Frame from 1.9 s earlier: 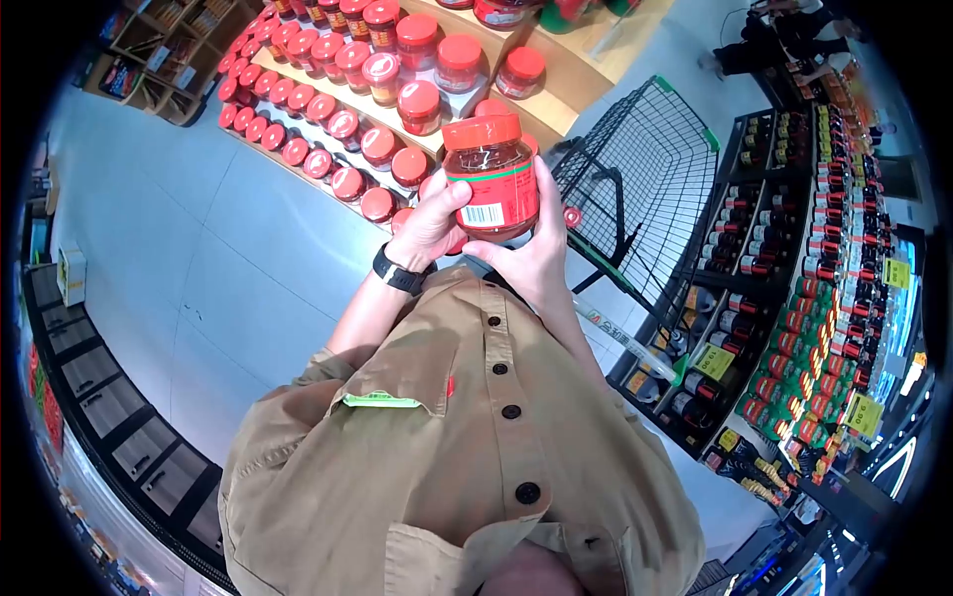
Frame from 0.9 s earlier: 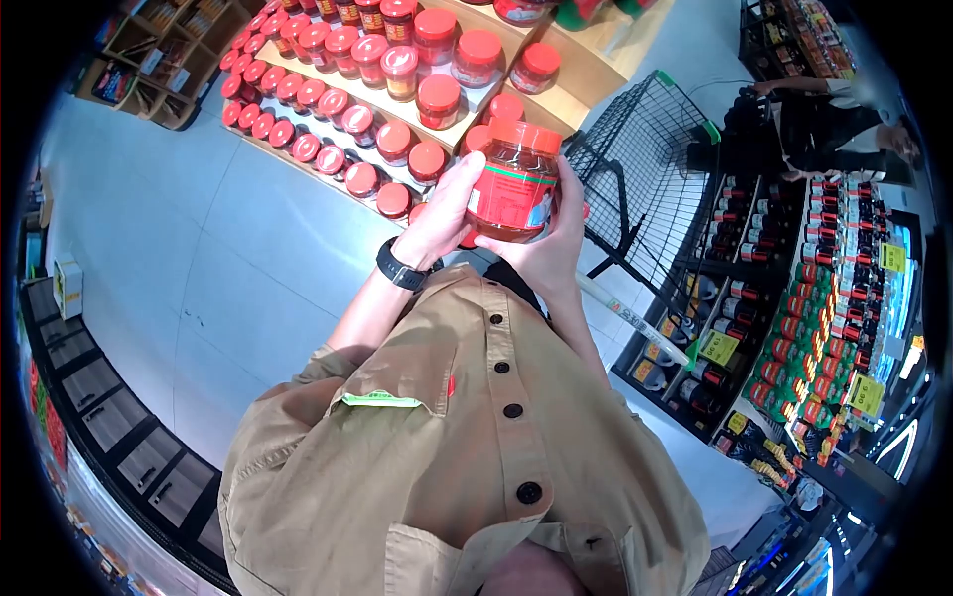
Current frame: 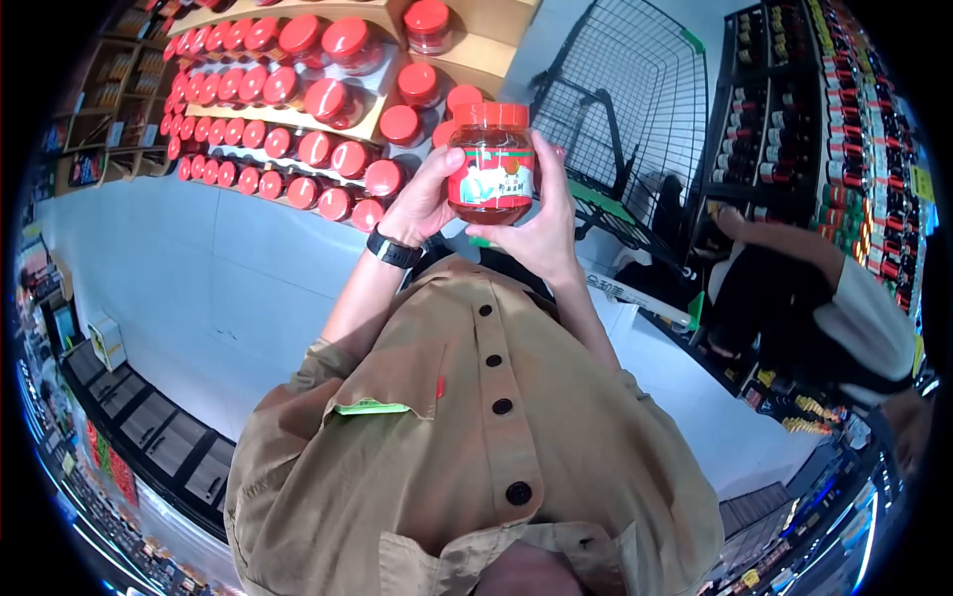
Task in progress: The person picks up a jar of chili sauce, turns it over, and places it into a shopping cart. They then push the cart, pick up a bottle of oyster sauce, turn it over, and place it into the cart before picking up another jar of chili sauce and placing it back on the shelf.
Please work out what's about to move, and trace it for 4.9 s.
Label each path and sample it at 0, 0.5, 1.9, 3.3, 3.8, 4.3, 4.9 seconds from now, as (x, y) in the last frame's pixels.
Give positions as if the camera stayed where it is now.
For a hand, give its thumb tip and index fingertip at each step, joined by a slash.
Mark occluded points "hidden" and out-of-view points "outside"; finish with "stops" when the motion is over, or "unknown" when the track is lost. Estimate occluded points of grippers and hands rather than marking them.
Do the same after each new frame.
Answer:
red-lidded chili sauce jar: (490, 164) (529, 166) (572, 169) (569, 183) stops
wire shopping cart with green trim: (615, 137) (615, 137) (615, 137) (597, 98) (605, 130) (588, 178) (598, 188)
left hand: (454, 149)/(494, 139) (562, 139)/(560, 135) (578, 177)/(576, 157) (543, 236)/(526, 222) (546, 288)/(514, 274) (538, 305)/(513, 282) (544, 307)/(517, 283)
right hand: (467, 231)/(535, 132) (536, 203)/(597, 130) (573, 160)/(587, 150) (569, 235)/(570, 204) (556, 228)/(572, 227) (552, 234)/(571, 235) (554, 236)/(573, 236)

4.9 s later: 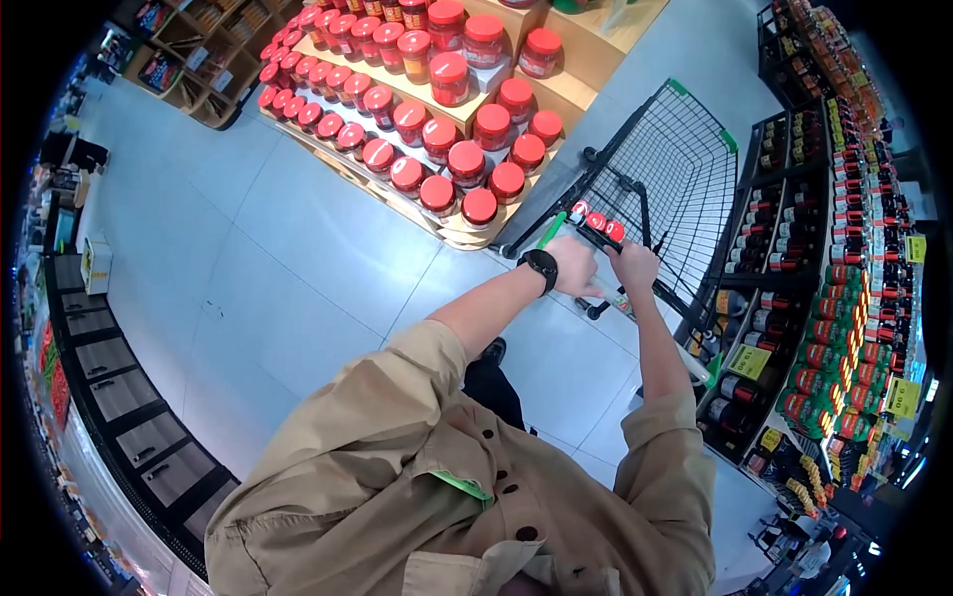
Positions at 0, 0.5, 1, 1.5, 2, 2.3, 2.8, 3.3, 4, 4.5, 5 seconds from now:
wire shopping cart with green trim: (658, 201) (671, 217) (674, 236) (670, 263) (664, 278) (657, 283) (653, 286) (651, 291) (640, 295) (586, 281) (545, 278)
left hand: (601, 298)/(575, 276) (613, 315)/(582, 292) (614, 336)/(583, 313) (597, 361)/(564, 340) (577, 382)/(546, 360) (569, 390)/(538, 368) (562, 396)/(530, 375) (564, 395)/(535, 373) (562, 396)/(535, 375) (560, 398)/(541, 380) (557, 402)/(544, 384)
right hand: (607, 251)/(623, 254) (616, 260)/(632, 265) (617, 278)/(633, 282) (602, 296)/(616, 303) (587, 320)/(600, 323) (581, 325)/(593, 329) (576, 331)/(588, 335) (578, 332)/(590, 335) (575, 332)/(591, 335) stops

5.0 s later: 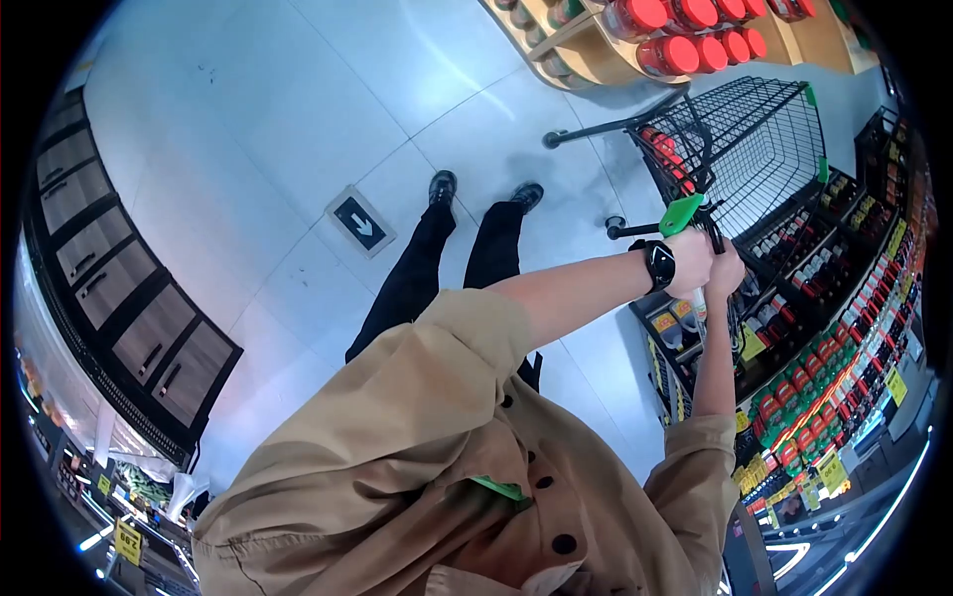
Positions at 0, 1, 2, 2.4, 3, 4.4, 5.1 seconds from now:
wire shopping cart with green trim: (730, 167) (764, 238) (772, 254) (778, 255) (783, 252) (808, 217) (836, 194)
left hand: (687, 297)/(681, 271) (682, 303)/(672, 267) (679, 297)/(671, 260) (679, 297)/(669, 260) (681, 298)/(669, 263) (722, 272)/(710, 233) (774, 228)/(758, 192)
right hand: (702, 233)/(716, 246) (699, 238)/(708, 248) (703, 238)/(708, 247) (703, 240)/(706, 247) (700, 239)/(707, 245) (728, 216)/(736, 225) (771, 178)/(776, 187)

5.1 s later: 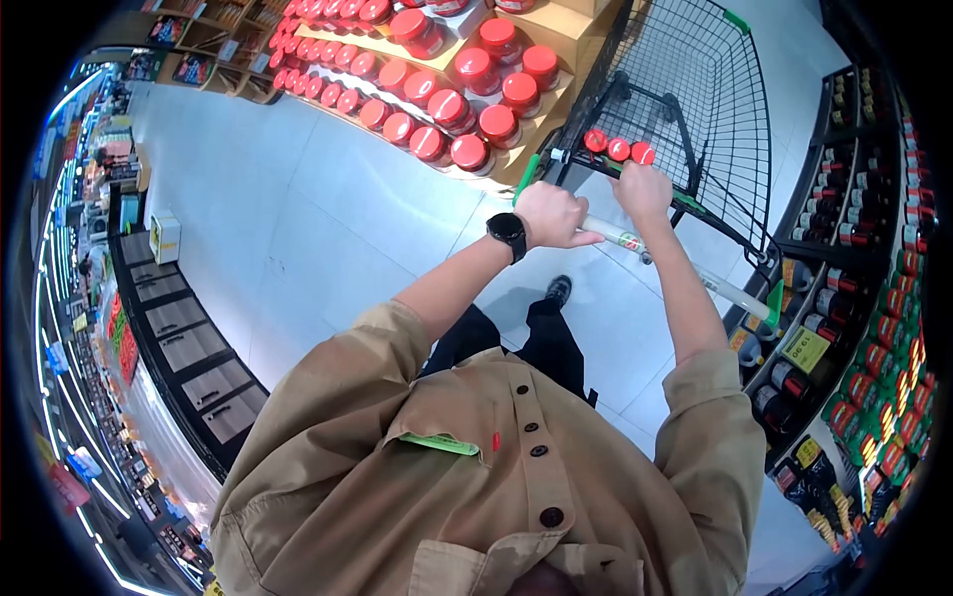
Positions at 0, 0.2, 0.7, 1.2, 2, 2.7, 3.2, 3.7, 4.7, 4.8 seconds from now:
wire shopping cart with green trim: (676, 124) (673, 109) (651, 76) (646, 64) (666, 72) (649, 66) stops
red-lidded chili sauce jar: (472, 155) (472, 155) (472, 155) (472, 155) (472, 155) (473, 153) (438, 130) (406, 90) (412, 101) (409, 100)
left hand: (600, 241)/(563, 219) (598, 222)/(561, 200) (619, 221)/(591, 200) (627, 214)/(602, 194) (517, 135)/(500, 133) (489, 163)/(458, 138) (442, 143)/(420, 112) (371, 67)/(415, 62) (360, 71)/(404, 64) (356, 77)/(395, 67)
right hand: (614, 180)/(629, 183) (613, 162)/(630, 169) (628, 163)/(648, 164) (637, 157)/(655, 160) (646, 142)/(664, 143) (565, 127)/(567, 104) (455, 172)/(460, 103) (391, 115)/(422, 82) (464, 72)/(433, 84) (458, 72)/(431, 84)

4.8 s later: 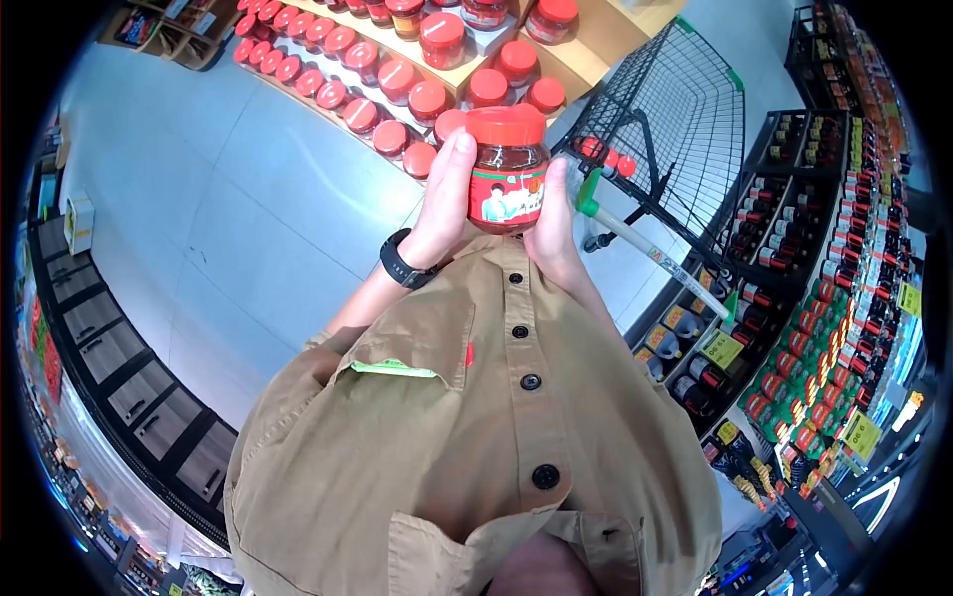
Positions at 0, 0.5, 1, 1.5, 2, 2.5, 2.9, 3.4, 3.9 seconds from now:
red-lidded chili sauce jar: (506, 170) (480, 176) (460, 168) (474, 164) (471, 170) (476, 172) (479, 171) (492, 179) (490, 182)
left hand: (466, 131)/(497, 124) (496, 193)/(471, 132) (442, 164)/(459, 129) (462, 145)/(472, 129) (455, 143)/(468, 132) (465, 146)/(467, 140) (485, 148)/(472, 134) (466, 144)/(486, 149) (469, 149)/(487, 140)
right hand: (563, 157)/(510, 143) (540, 172)/(497, 145) (495, 157)/(471, 146) (523, 141)/(483, 145) (487, 157)/(494, 139) (513, 140)/(484, 145) (520, 138)/(502, 139) (540, 138)/(495, 134) (548, 145)/(503, 138)

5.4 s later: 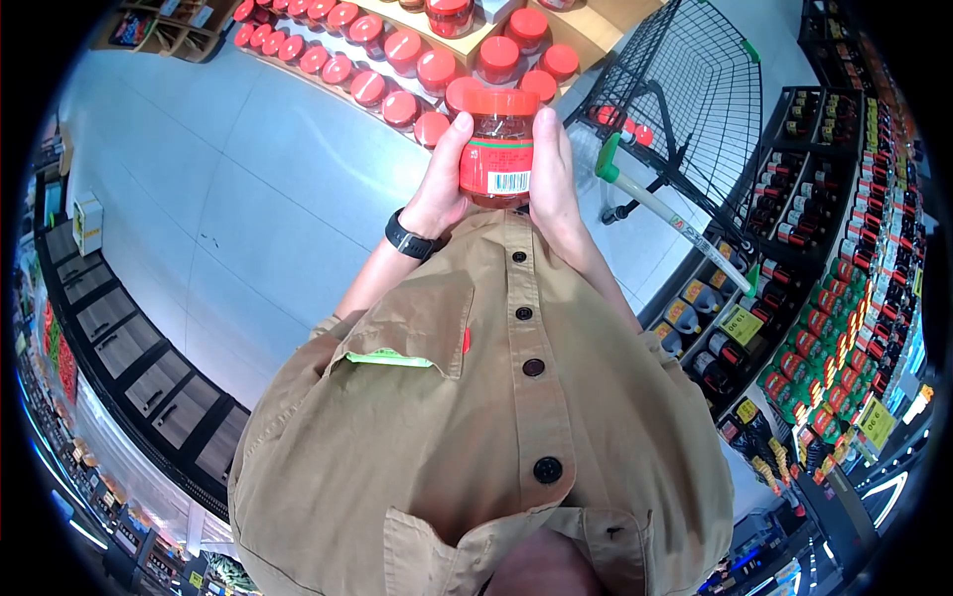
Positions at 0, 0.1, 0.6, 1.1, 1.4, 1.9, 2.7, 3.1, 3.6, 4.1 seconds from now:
red-lidded chili sauce jar: (499, 148) (498, 148) (496, 149) (501, 151) (519, 144) (630, 138) (638, 150) (626, 150) (631, 145) (643, 147)
left hand: (456, 109)/(497, 106) (457, 111)/(497, 107) (455, 113)/(495, 106) (460, 116)/(502, 108) (477, 107)/(518, 103) (603, 99)/(628, 101) (611, 115)/(628, 114) unknown
right hand: (550, 107)/(512, 109) (549, 108)/(513, 108) (546, 107)/(507, 106) (550, 114)/(522, 104) (566, 107)/(539, 96) (673, 111)/(638, 98) (675, 117)/(640, 112) (664, 115)/(625, 112) (667, 110)/(631, 116) (671, 116)/(644, 108)

